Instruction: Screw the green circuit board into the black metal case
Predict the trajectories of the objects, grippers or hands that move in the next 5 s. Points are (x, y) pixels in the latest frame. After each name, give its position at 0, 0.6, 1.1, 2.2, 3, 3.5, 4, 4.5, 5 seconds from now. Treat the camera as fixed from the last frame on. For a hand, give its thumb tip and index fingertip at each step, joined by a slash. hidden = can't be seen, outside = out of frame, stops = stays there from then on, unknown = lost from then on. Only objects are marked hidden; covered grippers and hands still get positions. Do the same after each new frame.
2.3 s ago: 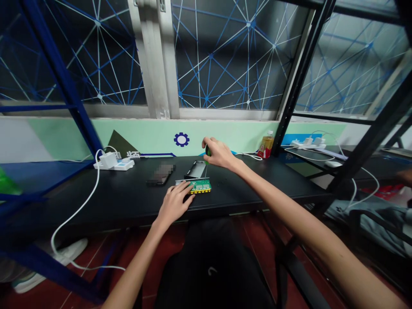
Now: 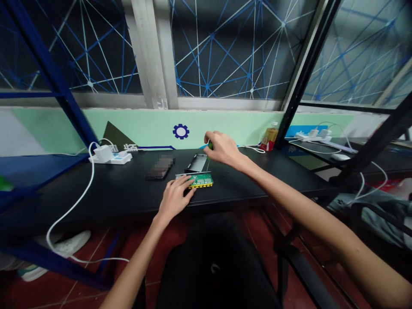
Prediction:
right hand: (208, 147)/(206, 144) (209, 150)/(206, 146) (212, 146)/(210, 143) (212, 151)/(206, 145) (213, 149)/(210, 144) (218, 151)/(213, 146) (218, 149)/(213, 146) (220, 146)/(217, 146) (218, 149)/(215, 149)

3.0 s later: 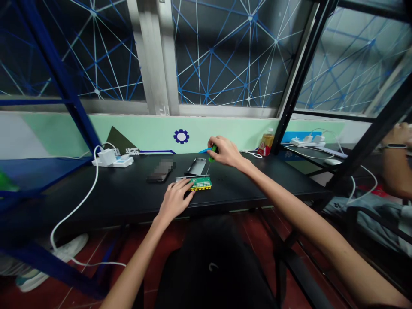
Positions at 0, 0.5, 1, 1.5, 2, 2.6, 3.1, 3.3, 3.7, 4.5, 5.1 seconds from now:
green and black screwdriver: (212, 155) (215, 158) (214, 158) (216, 157) (214, 159) (209, 160) (199, 165) (197, 165) (201, 166) (272, 160) (264, 156)
left hand: (193, 191)/(196, 184) (193, 191)/(196, 184) (193, 191)/(196, 183) (192, 191)/(195, 184) (192, 191)/(195, 184) (191, 187)/(193, 183) (187, 185)/(188, 185) (186, 185)/(188, 185) (184, 185)/(187, 186) (238, 179)/(238, 181) (219, 169)/(221, 168)
right hand: (211, 153)/(209, 148) (216, 155)/(212, 151) (216, 154)/(212, 151) (218, 151)/(216, 150) (216, 153)/(214, 153) (213, 154)/(210, 154) (202, 159)/(200, 161) (200, 160)/(197, 162) (205, 161)/(203, 162) (284, 155)/(285, 157) (271, 149)/(278, 148)

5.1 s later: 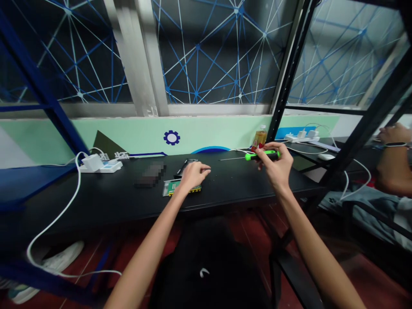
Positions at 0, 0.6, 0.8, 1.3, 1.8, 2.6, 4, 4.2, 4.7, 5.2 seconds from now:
green and black screwdriver: (252, 156) (193, 164) (192, 165) (193, 166) (192, 165) (193, 163) (192, 164) (191, 165) (186, 164) (183, 162)
left hand: (209, 171)/(211, 169) (179, 192)/(180, 188) stops
right hand: (258, 149)/(266, 147) (188, 154)/(195, 152) (188, 155)/(195, 154) (189, 157)/(196, 155) (186, 157)/(193, 155) (187, 154)/(193, 153) (187, 156)/(192, 155) (187, 155)/(192, 155) (179, 160)/(180, 152) (172, 155)/(177, 147)

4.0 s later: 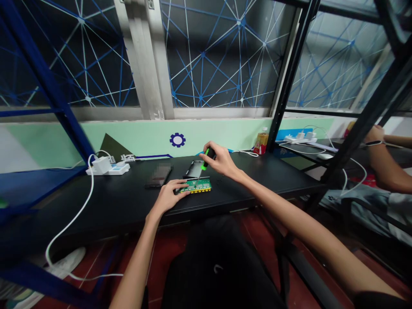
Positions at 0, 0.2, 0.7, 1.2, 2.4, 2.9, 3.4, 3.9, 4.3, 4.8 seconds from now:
green and black screwdriver: (205, 163) (205, 164) (200, 163) (196, 162) (197, 162) (198, 162) (198, 164) (196, 163) stops
right hand: (201, 155)/(205, 154) (201, 155)/(205, 154) (194, 159)/(194, 152) (187, 155)/(190, 147) (190, 156)/(193, 151) (192, 157)/(195, 153) (193, 160)/(193, 154) (193, 160)/(190, 151) (190, 159)/(192, 154) (191, 162)/(191, 160)

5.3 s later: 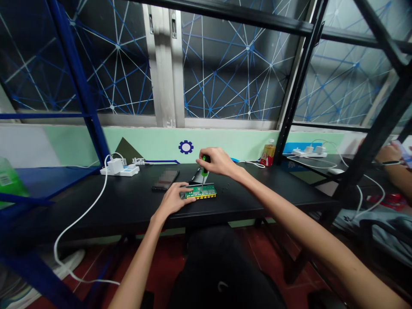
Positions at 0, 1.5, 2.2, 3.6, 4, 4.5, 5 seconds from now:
right hand: (200, 162)/(201, 163) (206, 164)/(205, 160) (209, 165)/(209, 164) (207, 168)/(203, 164) (208, 166)/(207, 163) (205, 163)/(204, 160) (205, 161)/(203, 158)

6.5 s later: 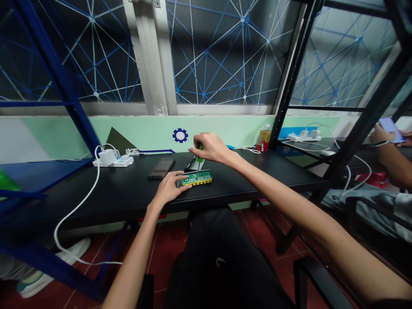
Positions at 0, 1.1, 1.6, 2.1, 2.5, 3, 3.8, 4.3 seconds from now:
green and black screwdriver: (200, 156) (201, 156) (202, 157) (205, 157) (205, 156) (209, 157) (206, 155) (203, 153)
left hand: (190, 185)/(188, 178) (190, 185)/(188, 178) (190, 185)/(188, 178) (190, 185)/(188, 178) (190, 185)/(188, 178) (190, 185)/(189, 178) (190, 181)/(189, 175) (187, 176)/(188, 178)
right hand: (195, 150)/(196, 150) (200, 153)/(196, 146) (201, 153)/(197, 149) (204, 152)/(200, 147) (204, 153)/(201, 150) (211, 152)/(209, 149) (208, 150)/(207, 147) (207, 147)/(205, 144)

